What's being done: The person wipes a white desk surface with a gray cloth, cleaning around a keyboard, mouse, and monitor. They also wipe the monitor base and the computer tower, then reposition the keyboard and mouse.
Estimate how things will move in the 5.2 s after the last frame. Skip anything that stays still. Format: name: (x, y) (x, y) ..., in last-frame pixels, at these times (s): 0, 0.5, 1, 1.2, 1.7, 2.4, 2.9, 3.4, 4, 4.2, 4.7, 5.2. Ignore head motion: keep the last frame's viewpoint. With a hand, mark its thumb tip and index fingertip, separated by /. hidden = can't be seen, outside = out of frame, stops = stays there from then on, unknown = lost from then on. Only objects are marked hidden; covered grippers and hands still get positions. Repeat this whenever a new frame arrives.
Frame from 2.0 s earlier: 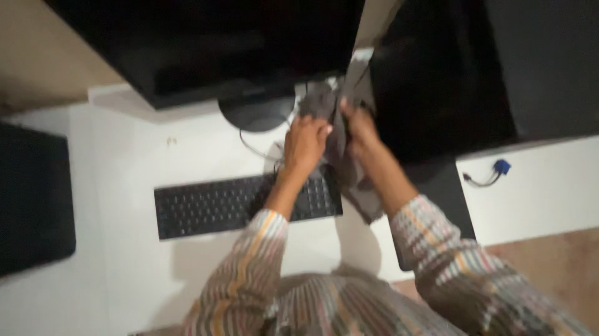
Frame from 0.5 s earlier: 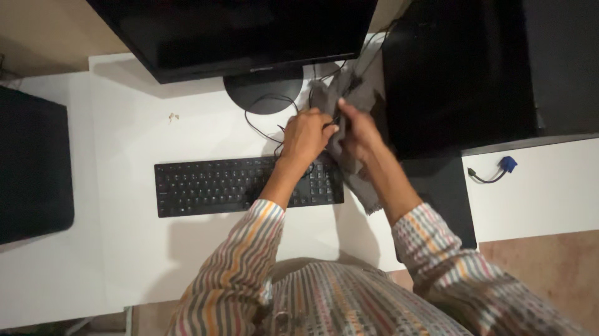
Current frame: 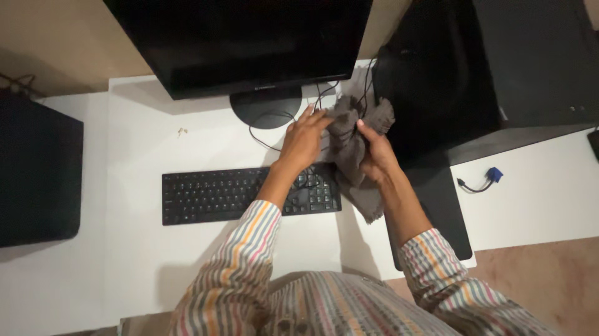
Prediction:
gray cloth: (356, 149) (373, 146) (339, 144) (339, 139) (341, 148) (315, 121) (322, 125) (328, 139) (367, 130) (375, 138) (340, 173) (319, 164)
tangle of thin black cables: (292, 131) (305, 133) (299, 133) (300, 134) (304, 133) (291, 138) (292, 134) (295, 147) (297, 129) (290, 132) (295, 140) (290, 132)
left hand: (320, 132)/(329, 120) (320, 150)/(323, 149) (323, 150)/(325, 147) (303, 129)/(302, 124) (311, 112)/(309, 115) (309, 127)/(309, 132) (307, 129)/(308, 135) (312, 150)/(306, 155) (288, 130)/(289, 133) (277, 133)/(272, 132) (288, 131)/(287, 128) (304, 140)/(303, 140)
right hand: (361, 123)/(350, 121) (408, 114)/(400, 115) (324, 134)/(322, 120) (327, 142)/(325, 128) (343, 127)/(340, 120) (294, 108)/(300, 108) (306, 86)/(306, 91) (310, 134)/(312, 136) (399, 92)/(400, 75) (428, 89)/(427, 70) (346, 137)/(344, 136) (297, 117)/(299, 124)

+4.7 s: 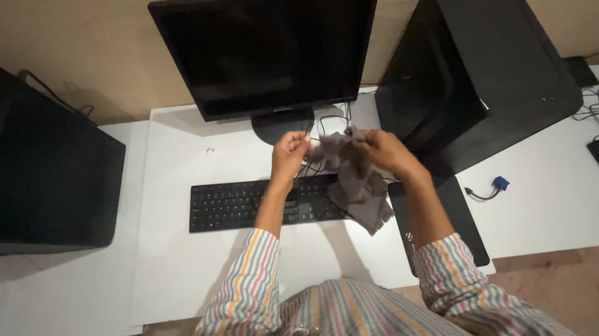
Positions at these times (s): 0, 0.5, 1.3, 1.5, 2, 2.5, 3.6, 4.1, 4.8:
gray cloth: (354, 175) (335, 173) (347, 159) (340, 164) (340, 167) (344, 165) (359, 159) (351, 177) (356, 168)
tangle of thin black cables: (314, 147) (310, 143) (310, 135) (310, 133) (311, 129) (313, 127) (316, 141) (317, 131) (318, 129)
left hand: (309, 139)/(308, 138) (322, 150)/(321, 151) (310, 142)/(312, 143) (304, 134)/(308, 134) (287, 120)/(289, 118) (309, 130)/(318, 135) (320, 148)/(318, 143) (318, 132)/(320, 133) (316, 133)/(324, 134)
right hand: (359, 143)/(357, 144) (316, 132)/(318, 139) (364, 122)/(351, 120) (349, 136)/(343, 140) (316, 168)/(315, 170) (311, 161)/(313, 164) (368, 123)/(373, 111) (346, 156)/(340, 144) (332, 147)/(332, 133)

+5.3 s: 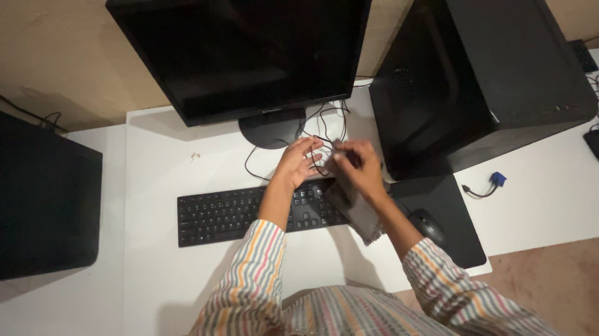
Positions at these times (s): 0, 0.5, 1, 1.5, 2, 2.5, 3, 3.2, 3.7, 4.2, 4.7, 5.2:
gray cloth: (354, 194) (353, 185) (361, 187) (362, 192) (366, 186) (375, 179) (379, 170) (374, 180) (375, 204) (372, 188) (364, 194) (359, 188)
left hand: (311, 138)/(317, 141) (312, 139)/(315, 137) (327, 146)/(330, 147) (296, 116)/(301, 119) (299, 168)/(299, 166) (308, 167)/(311, 140) (335, 159)/(341, 154) (337, 153)/(340, 150) (326, 143)/(326, 144) (297, 152)/(302, 143) (308, 144)/(308, 141) (313, 150)/(315, 146)
right hand: (339, 158)/(339, 149) (319, 166)/(331, 153) (330, 167)/(340, 152) (344, 188)/(344, 173) (367, 161)/(377, 149) (390, 146)/(404, 137) (399, 143)/(411, 134) (380, 149)/(384, 135) (365, 183)/(365, 167) (365, 150)/(367, 134) (356, 168)/(352, 148) (345, 157)/(331, 140)

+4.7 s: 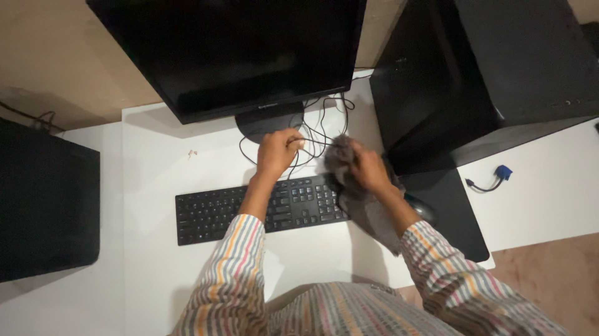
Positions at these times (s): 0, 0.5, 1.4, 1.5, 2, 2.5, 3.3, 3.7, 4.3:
gray cloth: (363, 191) (356, 187) (354, 182) (348, 193) (354, 188) (345, 189) (361, 179) (353, 196) (370, 191)
tangle of thin black cables: (307, 136) (306, 130) (306, 139) (301, 136) (301, 143) (295, 135) (292, 145) (296, 135) (297, 151)
left hand: (305, 142)/(304, 139) (309, 148)/(312, 144) (305, 140)/(308, 136) (309, 144)/(311, 138) (299, 152)/(295, 154) (301, 150)/(304, 146) (287, 151)/(284, 152) (306, 148)/(305, 147) (271, 160)/(273, 160)
right hand: (355, 165)/(351, 145) (342, 155)/(326, 138) (362, 143)/(355, 117) (338, 156)/(322, 128) (355, 152)/(350, 141) (330, 155)/(322, 135) (378, 132)/(376, 128) (325, 158)/(317, 148) (397, 152)/(398, 141)

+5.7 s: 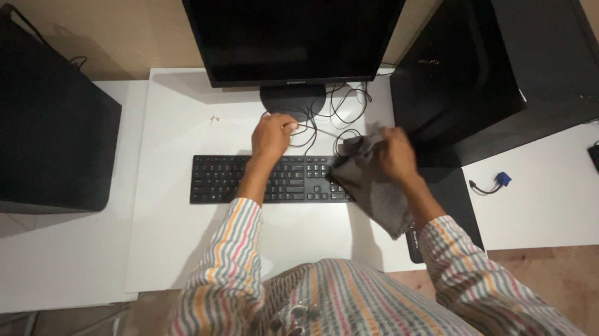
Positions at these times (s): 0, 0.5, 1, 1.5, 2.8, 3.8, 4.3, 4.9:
gray cloth: (373, 181) (361, 171) (367, 176) (372, 173) (348, 130) (361, 128) (353, 127) (353, 135)
left hand: (295, 124)/(296, 125) (321, 126)/(325, 117) (318, 126)/(315, 127) (290, 125)/(290, 124) (306, 145)/(310, 137) (306, 139)/(315, 138) (311, 136)/(318, 130) (290, 121)/(291, 119)
right hand: (386, 147)/(383, 128) (344, 138)/(334, 110) (349, 152)/(343, 135) (389, 147)/(397, 134) (333, 130)/(327, 121) (376, 107)/(375, 103) (328, 141)/(333, 135) (369, 145)/(372, 144)

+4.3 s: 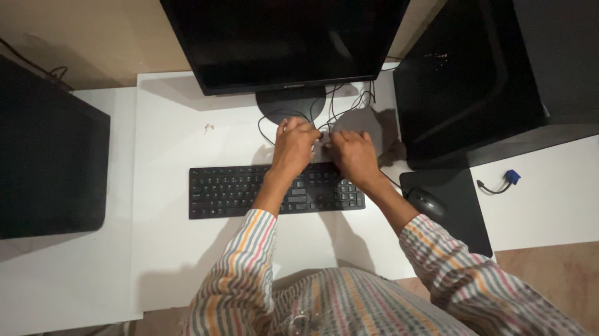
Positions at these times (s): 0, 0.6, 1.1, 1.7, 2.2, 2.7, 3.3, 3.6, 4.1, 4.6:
gray cloth: (356, 133) (356, 137) (376, 125) (400, 105) (377, 119) (368, 117) (356, 131) (362, 139) (358, 127) (351, 133)
tangle of thin black cables: (318, 123) (313, 129) (313, 128) (319, 122) (319, 119) (323, 110) (315, 116) (316, 119) (322, 111) (313, 119)
left hand: (311, 143)/(319, 136) (287, 127)/(289, 125) (291, 146)/(301, 141) (330, 149)/(325, 152) (327, 135)/(326, 124) (328, 112)/(329, 114) (322, 115)/(319, 117) (317, 122)/(317, 122) (323, 113)/(341, 118) (324, 122)/(330, 128)
right hand: (330, 148)/(334, 142) (373, 148)/(377, 146) (408, 103)/(402, 97) (442, 83)/(434, 76) (398, 107)/(393, 99) (378, 136)/(373, 121) (352, 151)/(358, 142) (393, 154)/(392, 149) (332, 143)/(340, 126) (337, 154)/(341, 149)

